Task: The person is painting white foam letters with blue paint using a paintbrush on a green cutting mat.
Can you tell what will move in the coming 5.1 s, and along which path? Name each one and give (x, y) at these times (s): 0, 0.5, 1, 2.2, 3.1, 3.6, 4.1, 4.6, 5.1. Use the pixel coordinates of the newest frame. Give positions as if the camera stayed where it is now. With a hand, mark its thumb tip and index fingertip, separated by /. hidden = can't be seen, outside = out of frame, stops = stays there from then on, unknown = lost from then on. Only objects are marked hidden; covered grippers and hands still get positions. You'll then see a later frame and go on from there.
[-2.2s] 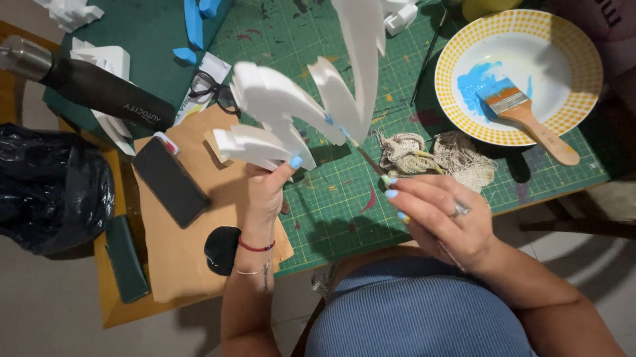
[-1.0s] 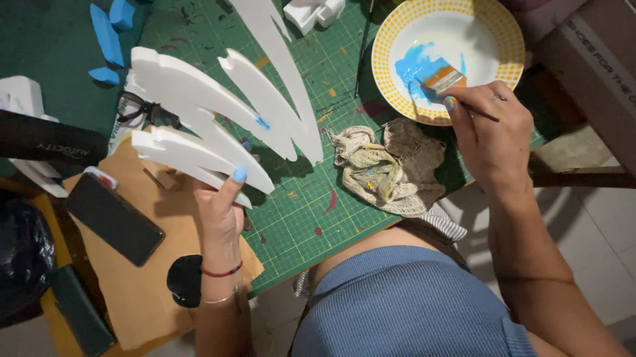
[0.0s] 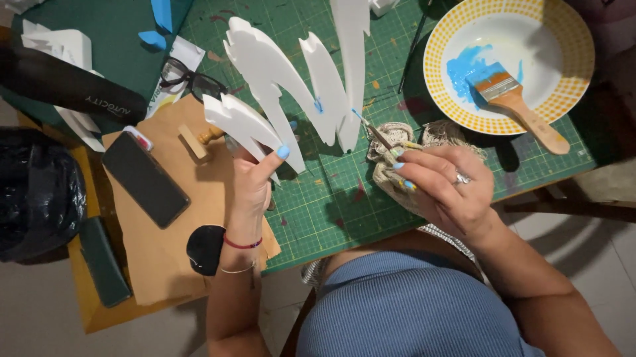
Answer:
white foam zigzag letter: (296, 89) (296, 88) (298, 88) (292, 83) (287, 79) (289, 80) (288, 80) (293, 81) (298, 80)
thin paintbrush: (402, 164) (393, 159) (387, 158) (388, 153) (400, 156) (392, 158) (417, 154) (431, 102) (411, 88)
right hand: (411, 180)/(397, 166) (394, 177)/(384, 165) (391, 171)/(379, 162) (386, 166)/(379, 155) (409, 167)/(391, 156) (397, 165)/(384, 155) (423, 166)/(407, 153) (455, 117)/(430, 103) (435, 118)/(413, 97)

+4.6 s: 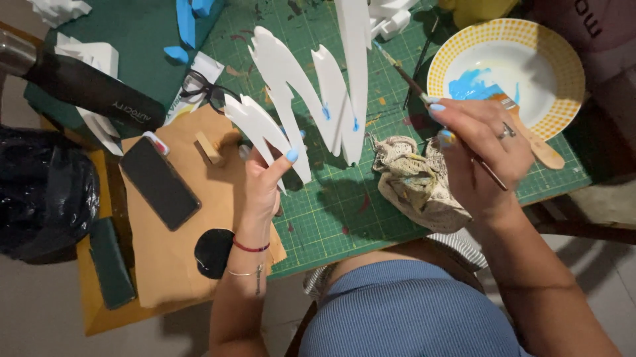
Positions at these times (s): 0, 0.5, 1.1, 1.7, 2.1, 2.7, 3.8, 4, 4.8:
white foam zigzag letter: (308, 94) (314, 94) (316, 91) (321, 93) (324, 94) (333, 98) (284, 88) stops
thin paintbrush: (437, 112) (409, 107) (380, 99) (381, 125) (382, 111) (407, 115) (566, 103) (568, 102) (526, 92)
left hand: (294, 152)/(287, 130) (295, 157)/(290, 138) (297, 158)/(291, 141) (301, 163)/(297, 152) (304, 166)/(294, 151) (303, 170)/(297, 165) (280, 154)/(266, 131) stops
right hand: (459, 126)/(437, 113) (442, 124)/(422, 106) (399, 115)/(393, 90) (419, 131)/(410, 106) (407, 118)/(404, 95) (432, 125)/(427, 102) (562, 131)/(557, 117) (565, 129)/(562, 114) (529, 157)/(531, 143)

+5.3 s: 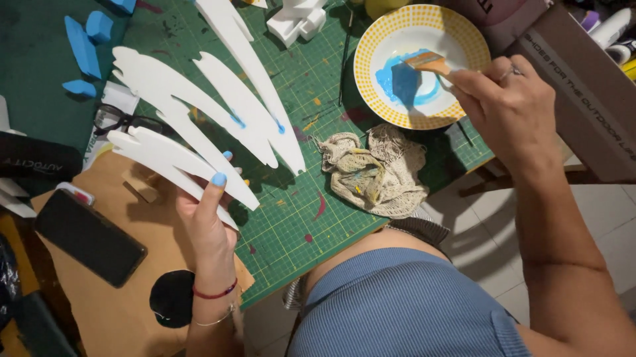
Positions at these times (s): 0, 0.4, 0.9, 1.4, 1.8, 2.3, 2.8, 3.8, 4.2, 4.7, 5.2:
wide wooden-handled paintbrush: (442, 69) (428, 72) (434, 87) (429, 79) (438, 88) (424, 100) (441, 83) (416, 74) (433, 83) (436, 99) (429, 103)
right hand: (453, 76)/(455, 85) (443, 80)/(445, 81) (444, 105)/(443, 93) (439, 96)/(440, 86) (450, 102)/(453, 90) (461, 104)/(471, 90) (467, 84)/(474, 75) (428, 71)/(434, 67) (444, 81)/(450, 79) (453, 102)/(452, 100) (451, 101)/(450, 99)

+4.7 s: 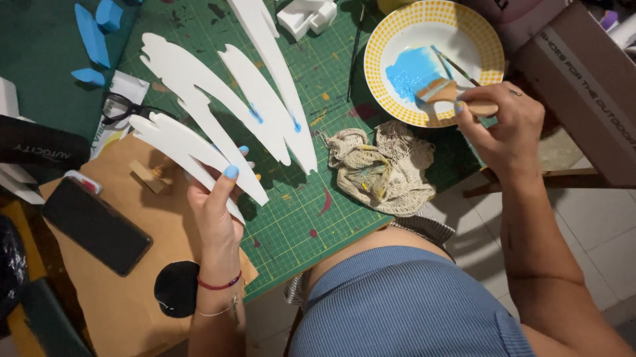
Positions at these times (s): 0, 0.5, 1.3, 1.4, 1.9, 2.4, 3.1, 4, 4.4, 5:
white foam zigzag letter: (227, 98) (228, 101) (253, 106) (261, 109) (279, 106) (290, 110) (296, 109) (295, 109) (295, 111) (280, 104)
wide wooden-handled paintbrush: (453, 96) (449, 97) (469, 80) (472, 80) (391, 93) (368, 74) (368, 69) (360, 71) (350, 88) (401, 96)
left hand: (232, 168)/(215, 145) (233, 169)/(213, 145) (248, 172)/(244, 165) (251, 175)/(249, 170) (269, 189)/(260, 176) (275, 192)/(264, 179) (278, 191)/(265, 173) (277, 190)/(261, 170) (276, 191)/(264, 175) (268, 190)/(262, 188)
right hand: (463, 102)/(462, 100) (461, 101)/(460, 99) (496, 109)/(503, 98) (497, 113)/(511, 106) (420, 147)/(424, 141) (394, 116)/(398, 113) (394, 114)/(399, 112) (388, 114)/(391, 107) (377, 136)/(383, 127) (424, 146)/(430, 138)

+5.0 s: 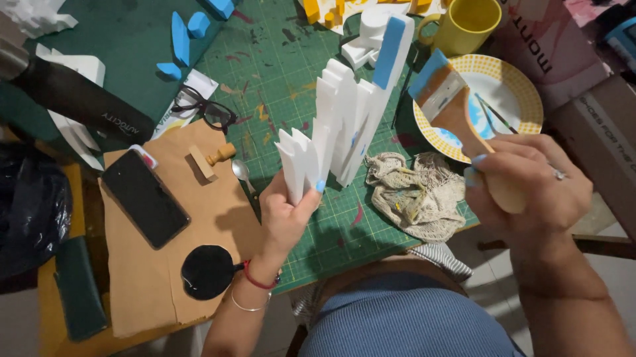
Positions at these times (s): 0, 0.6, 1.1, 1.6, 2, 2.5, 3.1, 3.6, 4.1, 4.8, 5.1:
wide wooden-handled paintbrush: (458, 121) (409, 117) (415, 130) (401, 122) (416, 132) (398, 130) (412, 128) (411, 128) (436, 135) (422, 134) (431, 134)
right hand: (472, 167)/(480, 159) (423, 158)/(430, 150) (427, 167)/(434, 162) (415, 153)/(418, 152) (429, 178)/(436, 168) (414, 166)/(413, 161) (422, 165)/(428, 161) (428, 171)/(433, 160) (455, 169)/(457, 165) (445, 167)/(447, 159) (454, 162)/(453, 158)

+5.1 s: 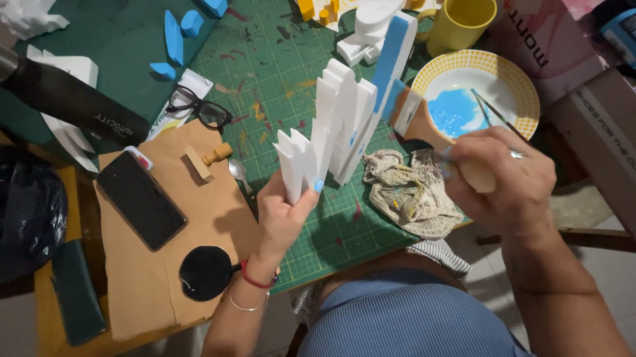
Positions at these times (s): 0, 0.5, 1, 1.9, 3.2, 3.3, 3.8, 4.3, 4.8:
white foam zigzag letter: (340, 116) (340, 116) (332, 114) (323, 123) (325, 119) (324, 119) (324, 119) (322, 113) (322, 111)
wide wooden-handled paintbrush: (427, 129) (436, 129) (476, 130) (492, 132) (479, 129) (480, 129) (478, 126) (478, 126) (401, 134)
left hand: (313, 186)/(306, 175) (314, 186)/(306, 177) (310, 184)/(305, 179) (309, 183)/(300, 172) (309, 182)/(301, 177) (309, 181)/(301, 178) (309, 180)/(300, 180) (305, 177)/(300, 174) (303, 178)/(295, 172)
right hand: (452, 157)/(450, 152) (463, 154)/(462, 150) (504, 158)/(506, 147) (501, 133)/(501, 132) (485, 135)/(485, 128) (486, 132)/(486, 127) (481, 131)/(483, 125) (497, 153)/(493, 150) (420, 171)/(416, 164)

